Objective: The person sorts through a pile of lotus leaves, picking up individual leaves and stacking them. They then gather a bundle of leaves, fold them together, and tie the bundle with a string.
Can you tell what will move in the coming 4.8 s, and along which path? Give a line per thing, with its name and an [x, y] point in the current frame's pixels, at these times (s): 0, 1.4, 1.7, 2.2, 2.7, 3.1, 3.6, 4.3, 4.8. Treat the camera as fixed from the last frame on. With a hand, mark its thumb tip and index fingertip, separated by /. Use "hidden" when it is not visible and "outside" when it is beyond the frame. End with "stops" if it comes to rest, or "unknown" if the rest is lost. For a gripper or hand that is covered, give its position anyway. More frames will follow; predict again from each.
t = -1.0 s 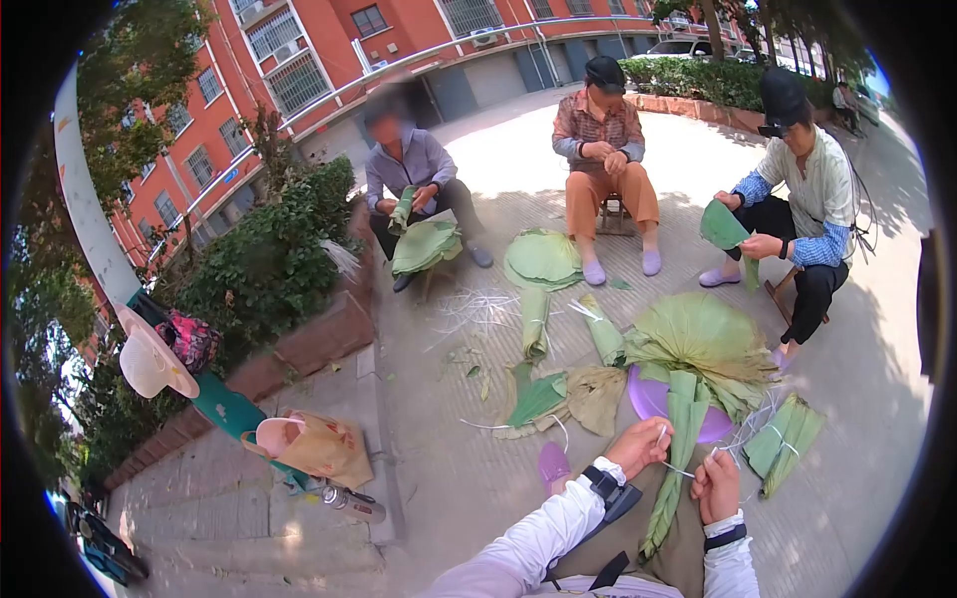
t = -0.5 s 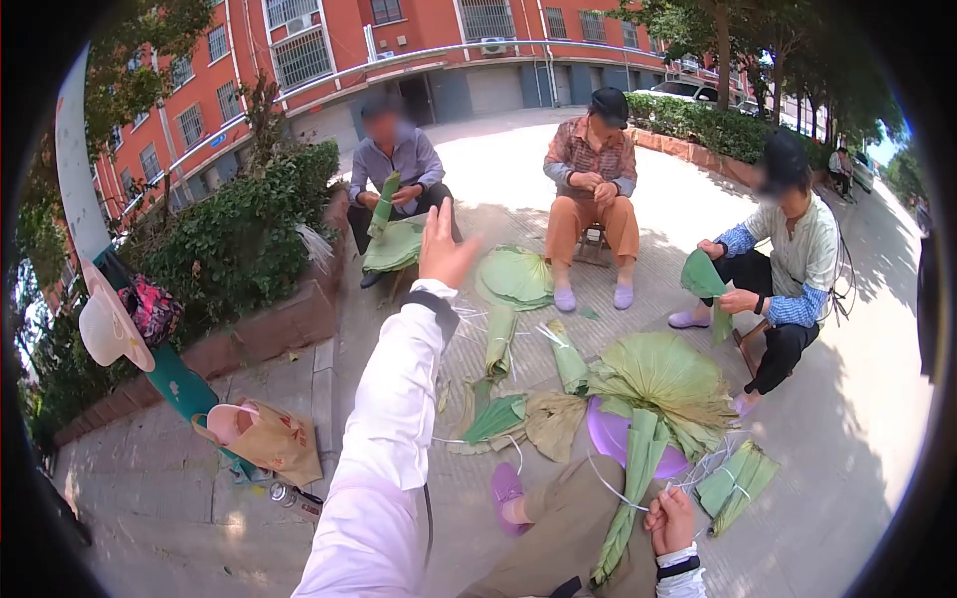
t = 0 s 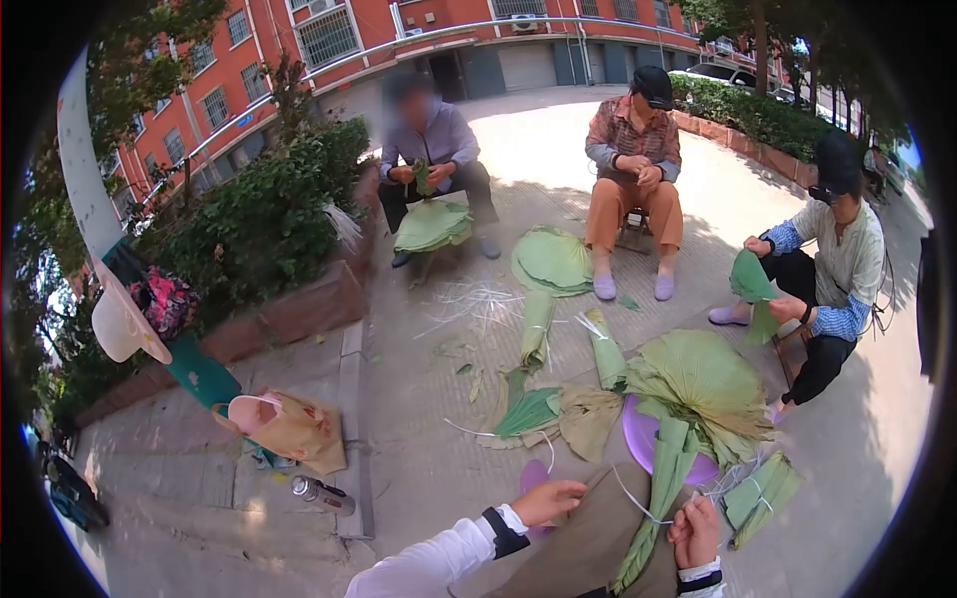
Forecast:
left hand: [577, 504]/[585, 486] [620, 535]/[637, 508] [622, 511]/[628, 498] [648, 523]/[650, 524] [632, 514]/[640, 513] [630, 512]/[643, 509] [655, 528]/[669, 525] [646, 527]/[659, 515] [655, 514]/[658, 508]
right hand: [693, 503]/[690, 507] [679, 510]/[671, 504] [679, 514]/[671, 508] [690, 474]/[695, 436] [656, 514]/[651, 503] [653, 526]/[648, 519] [647, 525]/[648, 513] [652, 528]/[657, 519] [664, 518]/[667, 511]

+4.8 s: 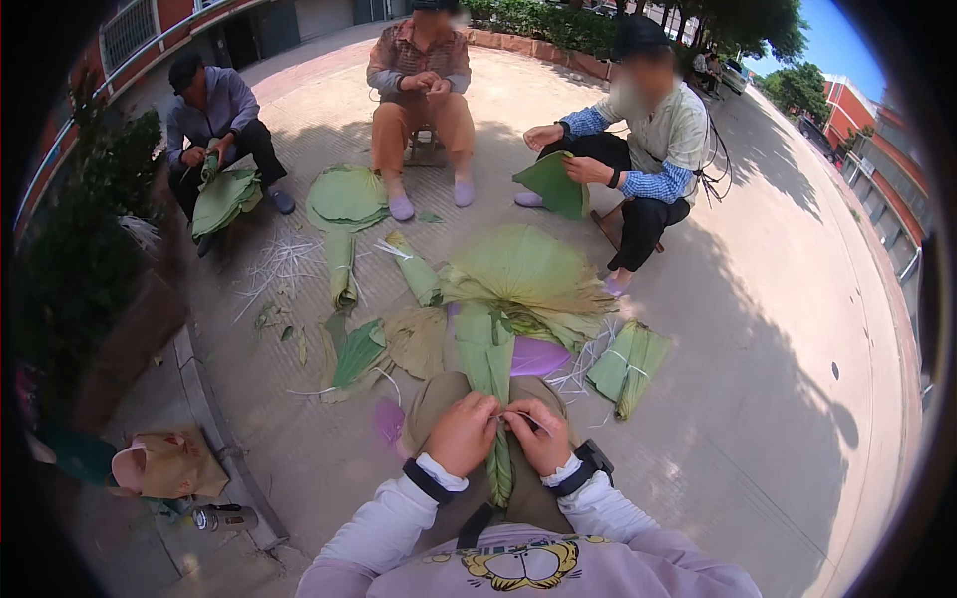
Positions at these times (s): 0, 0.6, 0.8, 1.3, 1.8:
left hand: [494, 418]/[495, 412] [490, 440]/[488, 435] [487, 444]/[486, 446] [482, 429]/[487, 426] [475, 403]/[464, 395]
right hand: [509, 419]/[509, 411] [501, 419]/[505, 409] [508, 423]/[517, 411] [500, 433]/[504, 424] [501, 446]/[507, 441]

